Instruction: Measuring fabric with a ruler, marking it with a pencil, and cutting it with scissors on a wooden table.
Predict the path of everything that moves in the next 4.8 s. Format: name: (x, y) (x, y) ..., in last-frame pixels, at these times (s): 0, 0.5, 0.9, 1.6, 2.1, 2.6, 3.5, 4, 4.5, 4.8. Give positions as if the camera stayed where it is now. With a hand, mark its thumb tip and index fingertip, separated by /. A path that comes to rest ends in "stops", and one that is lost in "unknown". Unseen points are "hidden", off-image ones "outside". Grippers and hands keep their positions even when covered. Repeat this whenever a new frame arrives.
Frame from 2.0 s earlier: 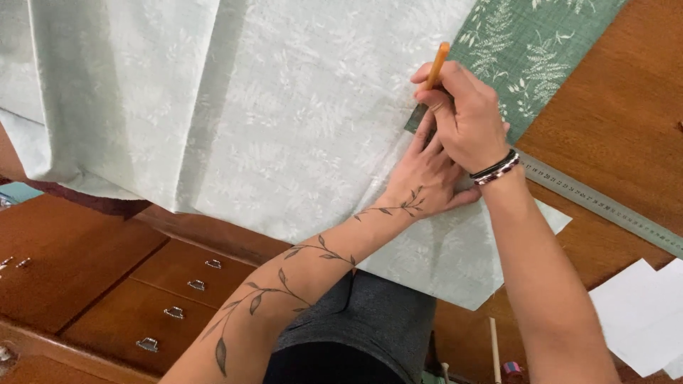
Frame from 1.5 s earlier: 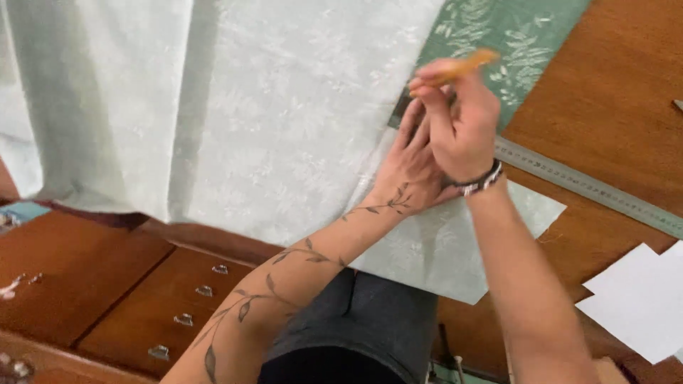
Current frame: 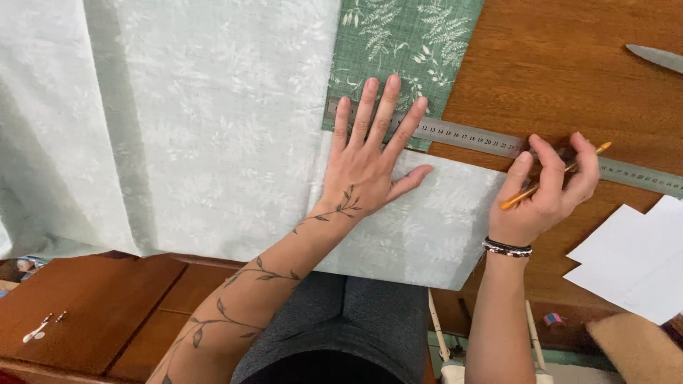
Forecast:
long steel ruler: (560, 159) (561, 161) (577, 162) (571, 169) outside outside outside outside outside outside
orange pencil: (556, 176) (554, 177) (578, 178) (591, 192) outside outside outside outside stops
left hand: (436, 163)/(425, 99) (435, 166)/(424, 100) (434, 165)/(422, 98) (444, 144)/(430, 119) (512, 62)/outside outside outside outside outside outside
right hand: (534, 152)/(535, 139) (531, 155)/(536, 140) (535, 163)/(554, 142) (569, 168)/(580, 156) outside outside outside outside outside outside

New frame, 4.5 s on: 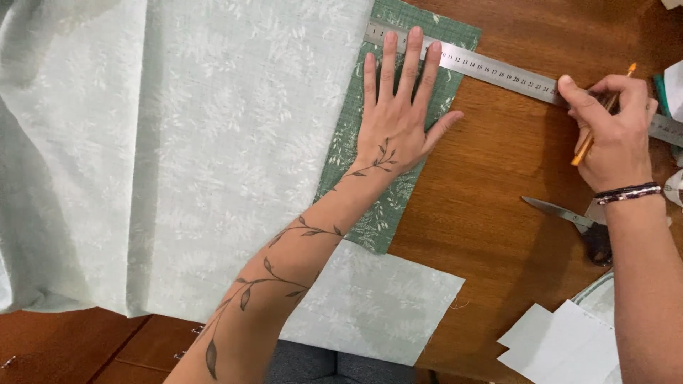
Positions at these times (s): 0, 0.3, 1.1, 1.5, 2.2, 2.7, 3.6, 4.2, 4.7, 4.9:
long steel ruler: (585, 100) (586, 100) (587, 101) (587, 101) (587, 102) (593, 91) stops
orange pencil: (604, 114) (604, 114) (603, 115) (604, 115) (603, 116) (609, 105) stops
right hand: (581, 103)/(563, 80) (581, 104)/(564, 79) (580, 104)/(563, 82) (571, 106)/(562, 83) (586, 102)/(567, 78) (584, 97)/(567, 72) (580, 89)/(567, 66) stops

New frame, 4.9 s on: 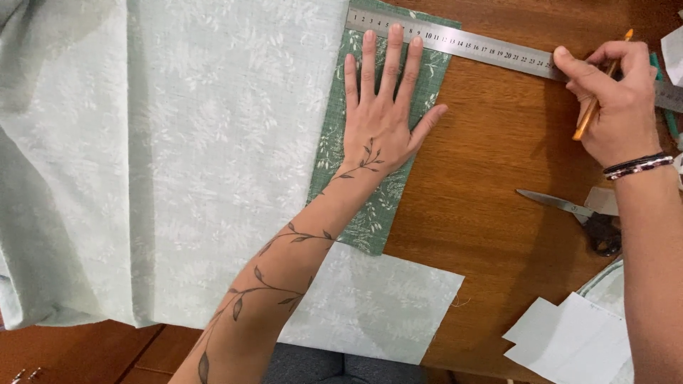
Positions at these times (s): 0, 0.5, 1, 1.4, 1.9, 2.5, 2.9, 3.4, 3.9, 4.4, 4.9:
long steel ruler: (582, 73) (583, 71) (536, 202) (389, 150) (346, 116) (331, 125) (329, 125) (331, 124) (320, 132) stops
orange pencil: (604, 84) (605, 84) (598, 216) (390, 190) (365, 119) (385, 55) (386, 53) (384, 54) (375, 61) stops
left hand: (448, 103)/(417, 41) (451, 106)/(412, 39) (375, 214)/(346, 168) (306, 282)/(293, 254) (312, 253)/(296, 232) (309, 250)/(289, 230) (307, 249)/(288, 231) (309, 251)/(292, 236) (305, 253)/(290, 242) stops
right hand: (573, 73)/(557, 55) (580, 74)/(562, 51) (543, 198)/(540, 165) (370, 170)/(343, 180) (346, 126)/(317, 114) (369, 49)/(353, 26) (371, 48)/(350, 27) (369, 48)/(348, 27) (359, 54)/(341, 35) (360, 57)/(339, 36) (357, 60)/(336, 39)

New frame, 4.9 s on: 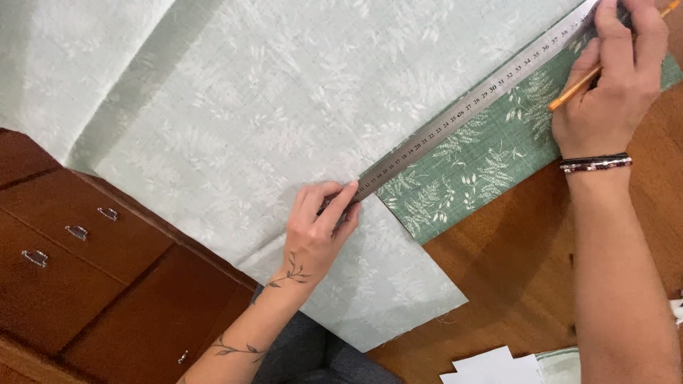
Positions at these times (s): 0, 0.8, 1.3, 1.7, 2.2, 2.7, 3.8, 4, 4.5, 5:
orange pencil: (614, 55) (617, 60) (618, 56) (617, 57) (616, 58) (460, 127) (383, 148) (380, 154) (476, 77) (496, 65)
left hand: (353, 198)/(354, 183) (554, 151)/(569, 80) (558, 158)/(576, 66) (554, 157)/(575, 67) (555, 157)/(576, 68) (454, 101)/(524, 51) (374, 116)/(428, 86) (375, 121)/(426, 92) (468, 81)/(531, 47) (549, 157)/(545, 105)
right hand: (605, 38)/outside (609, 37)/outside (613, 36)/outside (607, 37)/outside (605, 39)/(605, 0) (432, 132)/(434, 120) (368, 163)/(371, 153) (367, 167)/(368, 156) (481, 96)/(460, 93) (520, 103)/(476, 85)

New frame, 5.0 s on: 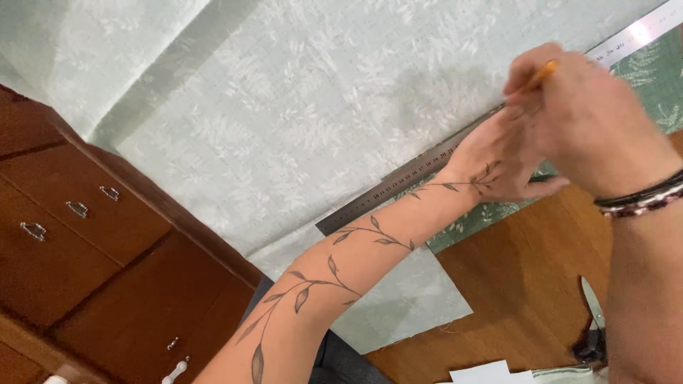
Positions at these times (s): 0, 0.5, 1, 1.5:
orange pencil: (530, 83) (401, 148) (538, 65) (566, 48)
left hand: (570, 178)/(571, 126) (569, 175)/(548, 132) (570, 183)/(546, 130) (573, 184)/(566, 124)
right hand: (551, 122)/(507, 101) (400, 158)/(400, 155) (529, 88)/(517, 78) (551, 71)/(547, 57)

